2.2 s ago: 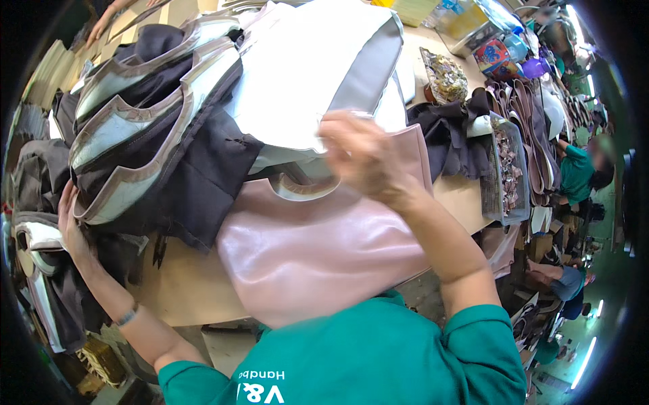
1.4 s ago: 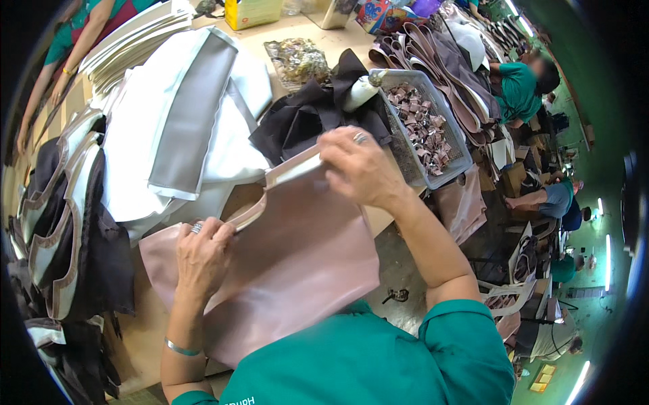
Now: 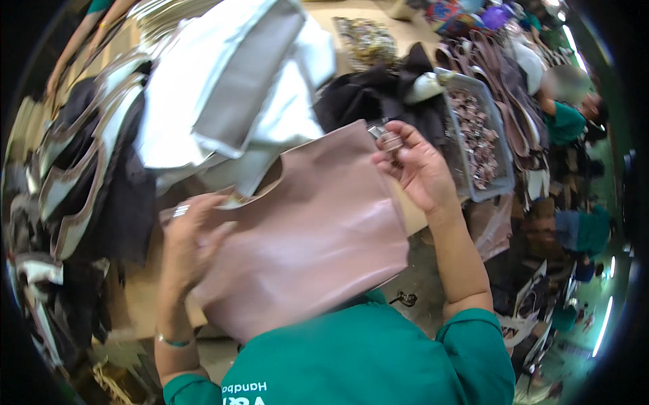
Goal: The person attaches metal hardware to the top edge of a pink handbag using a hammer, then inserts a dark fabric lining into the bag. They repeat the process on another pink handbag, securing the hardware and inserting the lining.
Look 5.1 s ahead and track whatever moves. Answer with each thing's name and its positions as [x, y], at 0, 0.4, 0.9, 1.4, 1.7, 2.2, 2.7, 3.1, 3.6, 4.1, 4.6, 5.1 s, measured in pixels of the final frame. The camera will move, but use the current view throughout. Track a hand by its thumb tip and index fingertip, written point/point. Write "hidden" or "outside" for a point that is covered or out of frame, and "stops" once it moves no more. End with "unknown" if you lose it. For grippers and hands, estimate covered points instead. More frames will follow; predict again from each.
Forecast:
pink leather handbag: [304, 233] [272, 263] [249, 260] [239, 262] [243, 260] [248, 258] [252, 255] [248, 253] [250, 254] [250, 255] [244, 255] [292, 236]
metal buckle with pink tab: [386, 141] [249, 240] [179, 190] [189, 212] [201, 211] [203, 208] [203, 207] [202, 206] [204, 207] [202, 208] [198, 208] [200, 194]
left hand: [227, 227]/[224, 199] [267, 259]/[262, 251] [197, 235]/[189, 233] [225, 246]/[220, 219] [232, 243]/[236, 224] [234, 241]/[235, 225] [236, 240]/[238, 226] [237, 239]/[238, 221] [234, 238]/[237, 223] [233, 238]/[236, 225] [229, 239]/[230, 236] [210, 233]/[211, 223]
right hand: [403, 154]/[390, 126] [271, 238]/[268, 227] [200, 170]/[204, 167] [212, 201]/[220, 198] [224, 201]/[231, 195] [224, 201]/[232, 196] [222, 202]/[232, 200] [222, 202]/[232, 198] [226, 205]/[232, 201] [224, 205]/[231, 203] [220, 209]/[223, 203] [220, 220]/[210, 195]

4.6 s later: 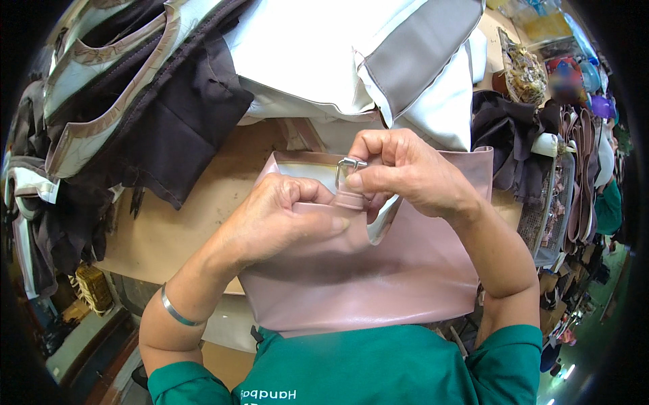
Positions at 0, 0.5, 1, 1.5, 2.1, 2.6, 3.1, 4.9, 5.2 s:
pink leather handbag: [363, 258] [414, 248] [385, 226] [430, 232] [431, 237] [429, 266] [429, 266] [407, 239] [407, 237]
metal buckle with pink tab: [350, 186] [330, 173] [256, 134] [332, 151] stops
metal buckle with pink tab: hidden hidden hidden hidden [555, 193] [477, 200] [495, 211] [452, 155] [452, 155]
left hand: [339, 226]/[334, 218] [316, 209]/[313, 192] [243, 152]/[237, 147] [404, 164]/[417, 135] [412, 180]/[407, 163] [441, 210]/[453, 200] [443, 219]/[453, 194] [443, 194]/[436, 188] [444, 192]/[436, 191]
right hand: [351, 185]/[350, 176] [349, 202]/[345, 161] [543, 207]/[542, 206] [551, 199]/[554, 197] [566, 191]/[566, 176] [481, 192]/[480, 174] [490, 210]/[485, 195] [444, 155]/[445, 149] [442, 156]/[444, 150]

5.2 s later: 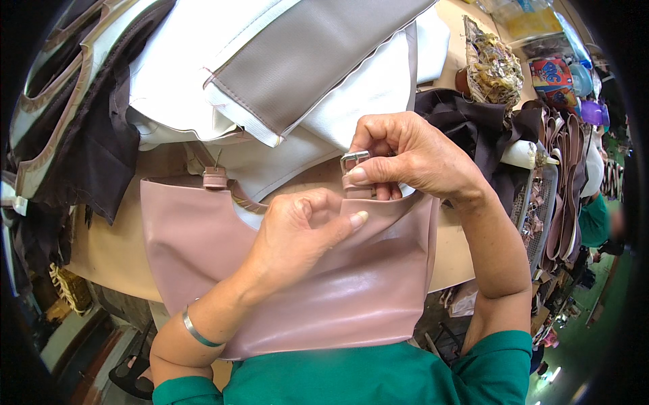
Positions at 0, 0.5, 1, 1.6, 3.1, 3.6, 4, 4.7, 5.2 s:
pink leather handbag: [294, 273] [294, 274] [293, 277] [311, 302] [141, 247] [143, 248] [156, 233] stops
metal buckle with pink tab: [214, 175] [214, 175] [214, 175] [250, 323] [238, 287] stops
metal buckle with pink tab: [357, 175] [355, 177] [360, 175] hidden [267, 210] stops
white and gray inside-out bags: [289, 71] [289, 71] [289, 71] [289, 71] [289, 71] [297, 30] [291, 9] [306, 13] [306, 13]
crumpled dark fabric: [477, 127] [477, 127] [477, 127] [477, 127] [477, 127] [477, 127] [464, 183] [436, 176] [463, 182]
white glue bottle: [522, 154] [522, 154] [522, 154] [522, 154] [522, 154] [522, 154] [522, 154] [491, 165] [461, 175]
left hand: [359, 218]/[353, 214] [356, 217]/[350, 217] [352, 214]/[351, 216] [226, 358]/[206, 305] [216, 297]/[206, 278] [225, 291]/[219, 272] [301, 232]/[308, 195] [303, 235]/[326, 193] [394, 239]/[416, 202]
right hand: [349, 176]/[357, 166] [347, 178]/[357, 168] [355, 207]/[350, 169] [409, 384]/[382, 380] [398, 191]/[413, 165] [403, 48]/[396, 28] [399, 60]/[410, 14] [436, 237]/[450, 229] [433, 202]/[437, 182]

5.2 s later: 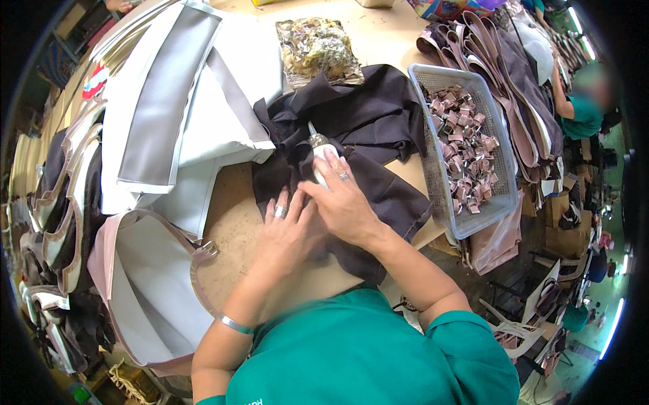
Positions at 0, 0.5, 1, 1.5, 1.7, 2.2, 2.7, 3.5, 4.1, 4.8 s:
pink leather handbag: [152, 289] [152, 289] [152, 289] [140, 308] [145, 311] [143, 318] [135, 316] [135, 316] [142, 304] [153, 298]
metal buckle with pink tab: [206, 251] [206, 251] [206, 251] [206, 251] [206, 251] [206, 251] [206, 251] [206, 251] [205, 292] [204, 286]
crumpled dark fabric: [350, 157] [362, 148] [364, 139] [288, 211] stops
white glue bottle: [324, 157] [392, 151] [402, 38] [376, 47] stops
hammer with wooden handle: hidden hidden hidden hidden hidden hidden [92, 325] [136, 289] [250, 263] [201, 281]
left hand: [318, 236]/[316, 198] [352, 214]/[355, 174] [372, 189]/[372, 153] [148, 297]/[126, 267] [176, 313]/[158, 286] [113, 300]/[105, 294] [100, 337]/[89, 327] [195, 330]/[180, 311] [177, 314]/[172, 303] [171, 297]/[157, 273]
right hand: [322, 192]/[314, 174] [375, 153]/[391, 115] [380, 38]/[403, 27] [380, 42]/[382, 29] [198, 172]/[182, 163] [179, 289]/[163, 291] [157, 204]/[140, 204] [159, 298]/[154, 275] [267, 279]/[257, 250] [225, 275]/[196, 264]

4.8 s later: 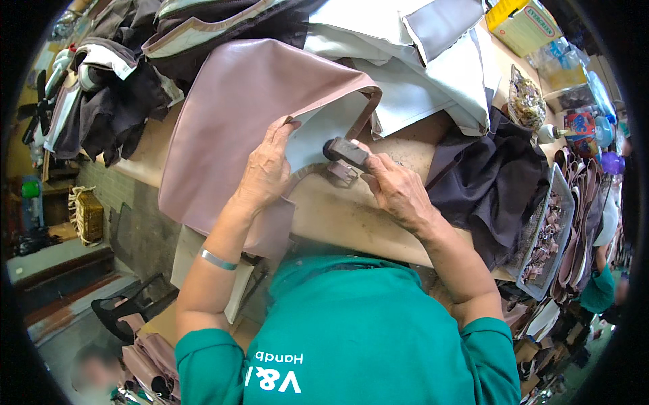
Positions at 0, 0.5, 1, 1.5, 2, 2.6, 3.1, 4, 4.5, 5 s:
pink leather handbag: [259, 142] [252, 142] [274, 134] [281, 138] [285, 136] [277, 134] [284, 142] stops
metal buckle with pink tab: [343, 174] [343, 177] [377, 123] [378, 113] stops
hammer with wooden handle: [367, 167] [377, 149] [400, 111] [376, 204] [387, 218] [438, 197] [426, 183] stops
stack of dark trimmed linings: [223, 25] [223, 25] [223, 25] [223, 25] [223, 25] [223, 25] outside [231, 15] [229, 11] [223, 32]
left hand: [279, 157]/[296, 125] [229, 174]/[237, 132] [248, 116]/[257, 62] [265, 128]/[274, 76] [269, 130]/[289, 89] [273, 61]/[279, 32] [229, 44]/[231, 40] outside [220, 56]/[213, 46] [213, 18]/[205, 3]
right hand: [374, 182]/[361, 150] [370, 155]/[369, 124] [394, 126]/[389, 89] [374, 215]/[369, 194] [390, 224]/[376, 192] [438, 184]/[440, 172] [417, 99]/[412, 80] [236, 52]/[229, 46] outside outside/[239, 0]

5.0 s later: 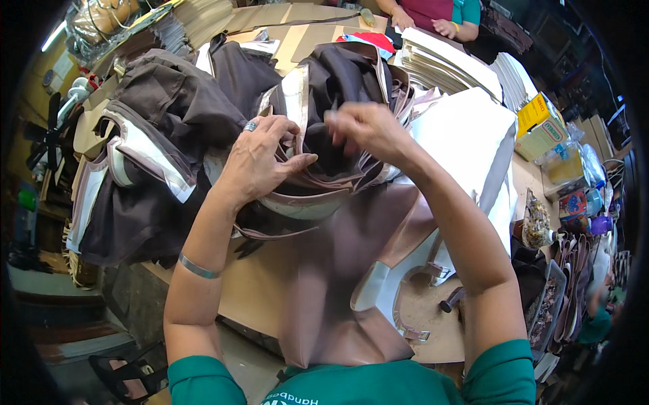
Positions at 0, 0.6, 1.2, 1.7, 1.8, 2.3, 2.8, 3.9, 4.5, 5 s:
dark lining with pink and white trim: [324, 101] [323, 106] [519, 106] [531, 154] [540, 193] [538, 183] [418, 226] [449, 279] [452, 289] [511, 203]
stack of dark trimmed linings: [309, 172] [311, 181] [351, 158] [334, 225] stops
left hand: [308, 160]/[295, 131] [313, 182]/[288, 146] [394, 177]/[352, 72] [532, 287]/[567, 215] [539, 318]/[578, 256] unknown
right hand: [323, 129]/[331, 138] [310, 99]/[318, 86] unknown

